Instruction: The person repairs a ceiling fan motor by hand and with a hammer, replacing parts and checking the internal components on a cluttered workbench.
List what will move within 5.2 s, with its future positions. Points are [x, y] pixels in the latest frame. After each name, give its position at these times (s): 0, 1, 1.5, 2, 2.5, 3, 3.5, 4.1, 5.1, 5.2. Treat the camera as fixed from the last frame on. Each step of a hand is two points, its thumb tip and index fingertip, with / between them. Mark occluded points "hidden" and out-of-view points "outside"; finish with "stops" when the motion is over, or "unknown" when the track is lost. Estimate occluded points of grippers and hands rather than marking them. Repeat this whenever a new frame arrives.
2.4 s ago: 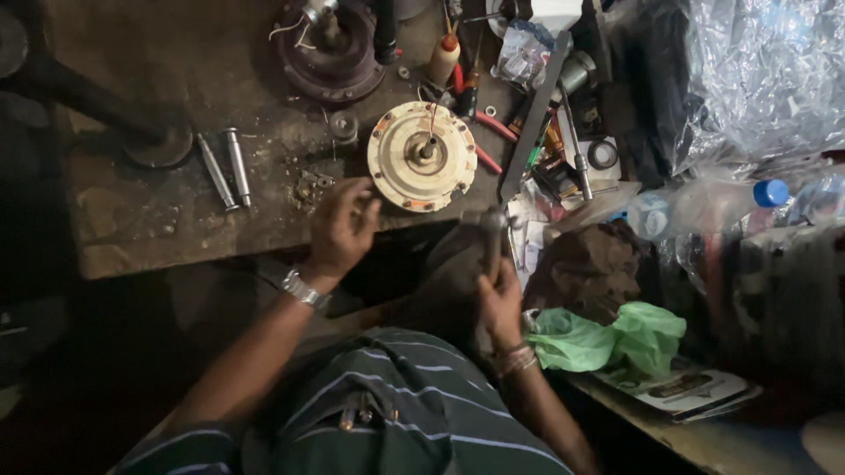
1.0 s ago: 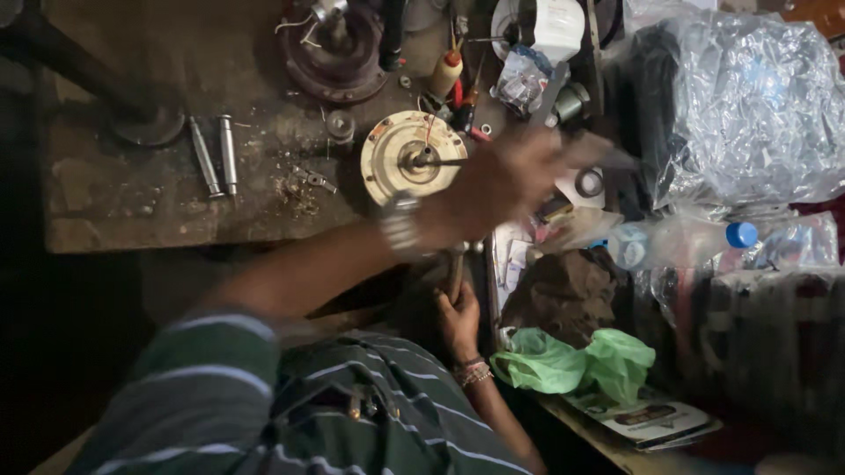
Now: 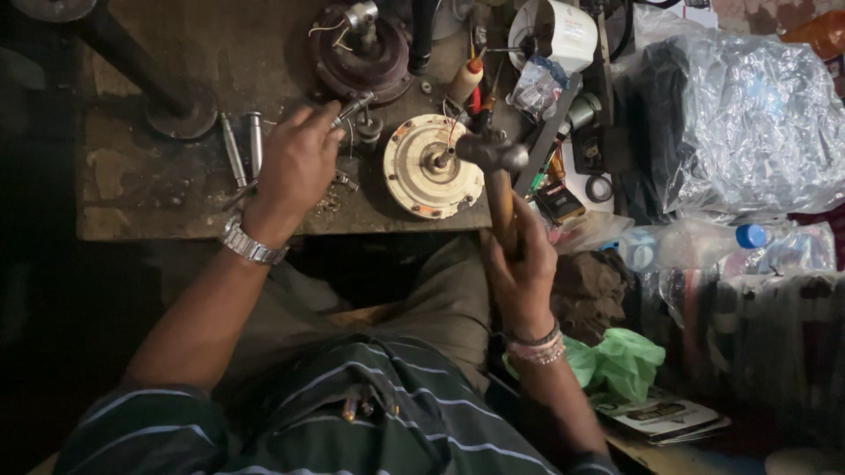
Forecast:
ball-peen hammer with wooden handle: [498, 187] [401, 103] [463, 68] [399, 100] [408, 83] [399, 72] [518, 115] [551, 178] [537, 198] [537, 198]
steel punch tool with cross pin: [322, 133] [333, 132] [329, 133] [333, 138] [325, 133] [332, 133] [316, 126] [338, 121] [315, 121] [233, 86]
small round ball bearing: [370, 128] [370, 128] [370, 128] [370, 128] [370, 128] [370, 128] [370, 128] [393, 125] [435, 169] [458, 186]
left hand: [343, 134]/[338, 101] [341, 137]/[343, 114] [342, 138]/[340, 113] [346, 138]/[343, 118] [342, 132]/[337, 117] [342, 141]/[346, 121] [336, 126]/[329, 97] [341, 127]/[343, 107] [326, 116]/[324, 112] [244, 86]/[241, 85]
right hand: [486, 234]/[515, 195] [413, 157]/[406, 100] [454, 132]/[478, 64] [410, 145]/[406, 101] [434, 139]/[427, 93] [430, 139]/[419, 86] [514, 176]/[530, 128] [529, 187]/[535, 157] [434, 170]/[442, 146] [466, 181]/[463, 160]

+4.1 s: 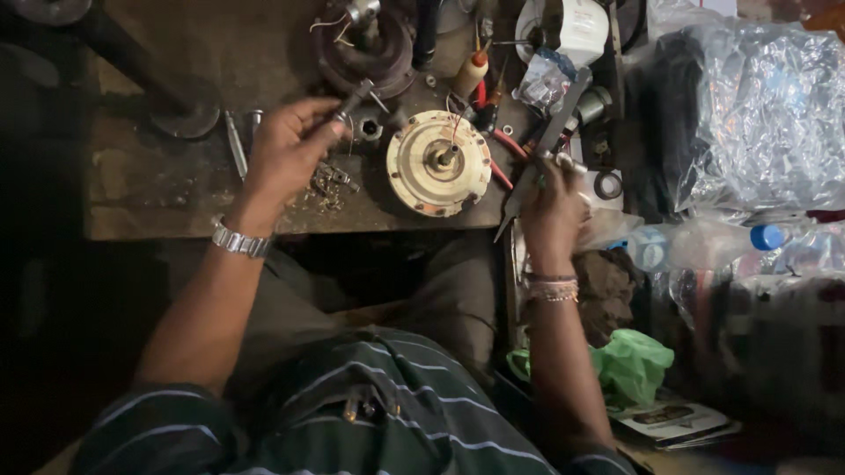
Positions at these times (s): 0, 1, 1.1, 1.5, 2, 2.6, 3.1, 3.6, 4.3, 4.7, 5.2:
ball-peen hammer with wooden handle: [557, 174] [542, 196] stops
steel punch tool with cross pin: [337, 119] [313, 119] [231, 84] [241, 119] [247, 126] stops
small round ball bearing: [397, 120] [438, 166] [462, 183] [443, 210] [411, 177] [393, 170] [391, 170] [400, 176] [396, 197] [402, 188] [404, 199]
left hand: [341, 124]/[343, 104] [326, 113]/[324, 109] [244, 83]/[241, 82] [258, 115]/[244, 107] [363, 158]/[366, 159] [372, 159]/[391, 162] [368, 159]/[387, 159] [383, 179]/[386, 174] [385, 198]/[382, 188] [394, 200]/[393, 188] [388, 203]/[392, 199]
right hand: [535, 184]/[541, 152] [436, 168]/[444, 142] [468, 178]/[466, 157] [428, 216]/[436, 188] [396, 195]/[416, 161] [412, 195]/[419, 165] [406, 195]/[412, 169] [402, 197]/[410, 161] [405, 210]/[403, 182] [407, 206]/[412, 174] [409, 212]/[407, 180]

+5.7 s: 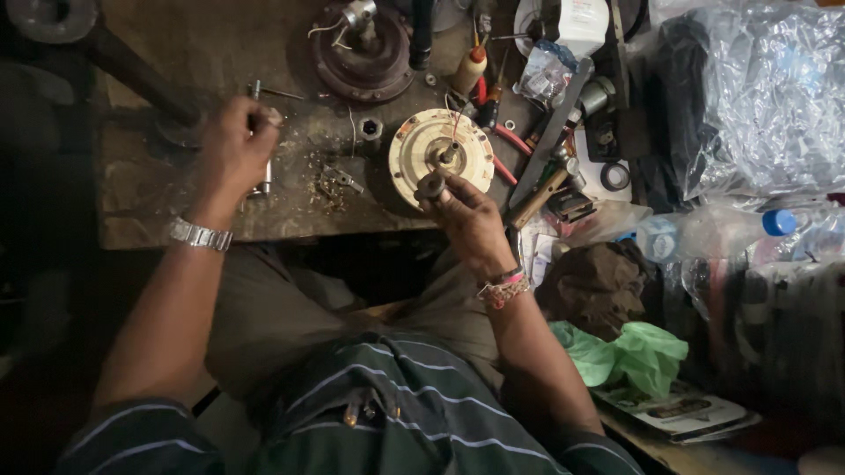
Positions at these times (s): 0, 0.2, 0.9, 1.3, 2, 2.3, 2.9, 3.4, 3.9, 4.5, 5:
small round ball bearing: [430, 187] [417, 193] [405, 195] [374, 164] [362, 118] [323, 103] [376, 147] [354, 151] [311, 109] hidden hidden
left hand: [271, 123]/[266, 119] [294, 124]/[291, 122] [408, 217]/[404, 172] [387, 179]/[372, 152] [365, 122]/[348, 112] [304, 97]/[324, 102] [380, 165]/[377, 137] [361, 163]/[346, 139] [325, 114]/[309, 112] [350, 167]/[339, 154] [334, 179]/[323, 173]
right hand: [442, 192]/[434, 172] [431, 200]/[423, 176] [420, 199]/[403, 170] [413, 197]/[395, 189] [401, 220]/[389, 207] [401, 221]/[389, 208] [410, 172]/[386, 164] [401, 195]/[387, 180] [390, 208]/[381, 205] [391, 191]/[376, 190] [471, 160]/[459, 146]

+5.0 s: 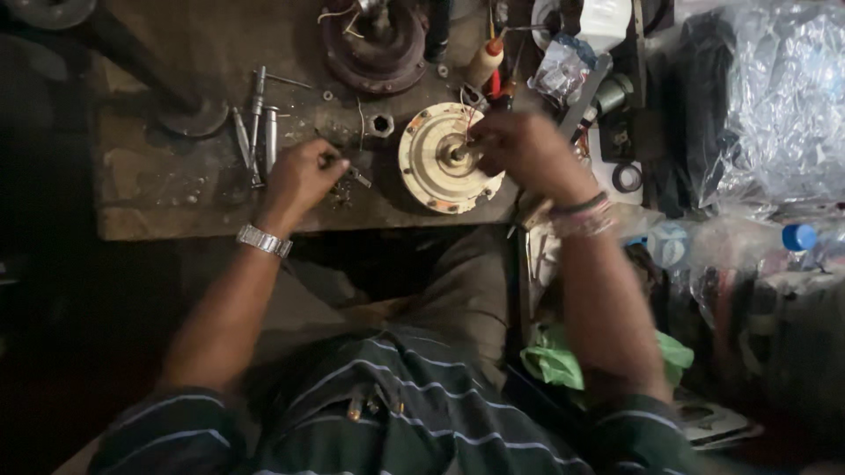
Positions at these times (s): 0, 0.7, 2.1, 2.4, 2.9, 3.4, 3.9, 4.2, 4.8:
metal socket tube: [382, 128] [382, 128] [382, 128] [382, 128] [321, 98] [332, 92] [364, 131] [378, 133] [372, 144]
left hand: [346, 166]/[335, 159] [367, 191]/[364, 172] [350, 197]/[348, 177] [384, 145]/[367, 114] [308, 64]/[313, 68] [333, 87]/[313, 73] [354, 115]/[369, 120] [367, 108]/[377, 114] [369, 107]/[376, 113]
right hand: [488, 153]/[476, 139] [516, 162]/[509, 152] [529, 180]/[529, 167] [451, 282]/[451, 258] [439, 275]/[439, 266] [436, 276]/[436, 266] [438, 274]/[437, 264] [436, 276]/[437, 267] [438, 280]/[440, 273]

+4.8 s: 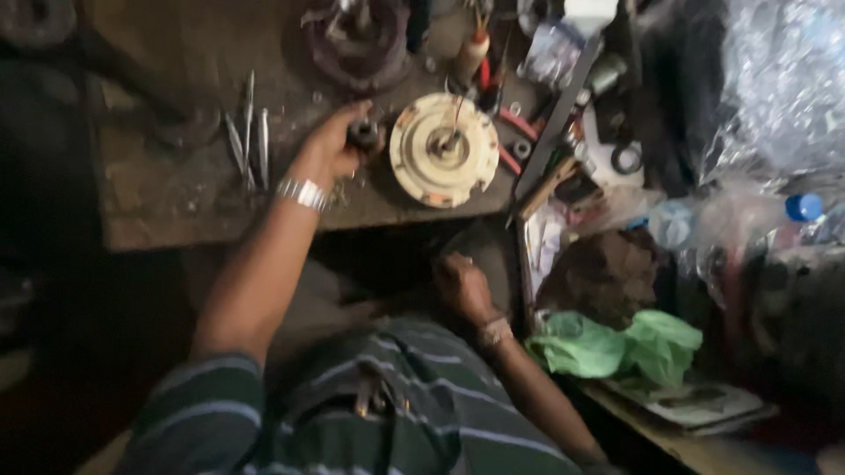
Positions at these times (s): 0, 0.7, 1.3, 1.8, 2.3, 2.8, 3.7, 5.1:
metal socket tube: [364, 136] [309, 101] [318, 110] stops
oil bottle with red cap: [471, 55] [471, 55] [471, 55] [471, 55] [471, 55] [471, 55] hidden [471, 22]
left hand: [360, 99]/[367, 104] [324, 109]/[311, 77] [378, 111]/[377, 97] [377, 105]/[372, 89] [390, 103]/[395, 94] [401, 77]/[400, 70] unknown
right hand: [435, 270]/[437, 263] [434, 263]/[433, 253] [432, 264]/[430, 254] [431, 263]/[430, 253] [431, 264]/[430, 252] [432, 261]/[433, 254] [448, 276]/[453, 266] [418, 248]/[417, 223]

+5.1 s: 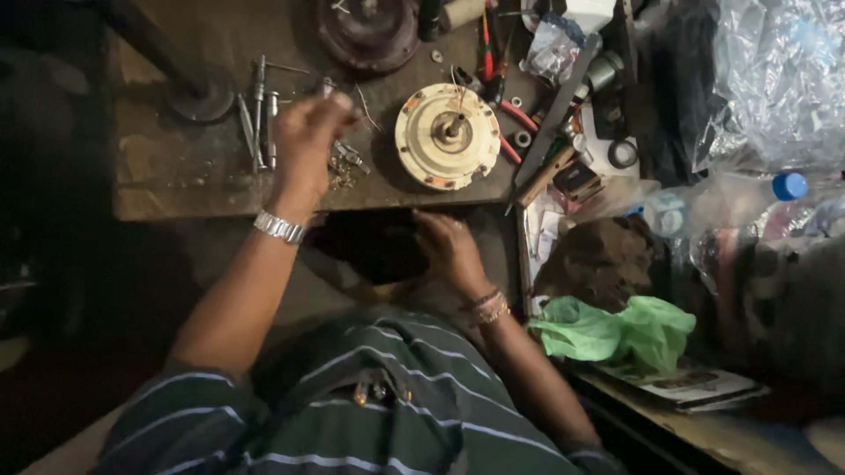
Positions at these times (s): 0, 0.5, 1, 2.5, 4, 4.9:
long flat metal file: [557, 112] [557, 112] [557, 112] [557, 112] [541, 109] [532, 121]
left hand: [345, 113]/[320, 96] [436, 158]/[393, 103] [446, 180]/[416, 120] [448, 179]/[426, 121] [467, 113]/[450, 105] [463, 118]/[456, 106]
right hand: [420, 234]/[418, 209] [472, 220]/[480, 201] [521, 219]/[537, 195] [460, 201]/[461, 186] [494, 192]/[503, 178] [544, 212]/[524, 201]

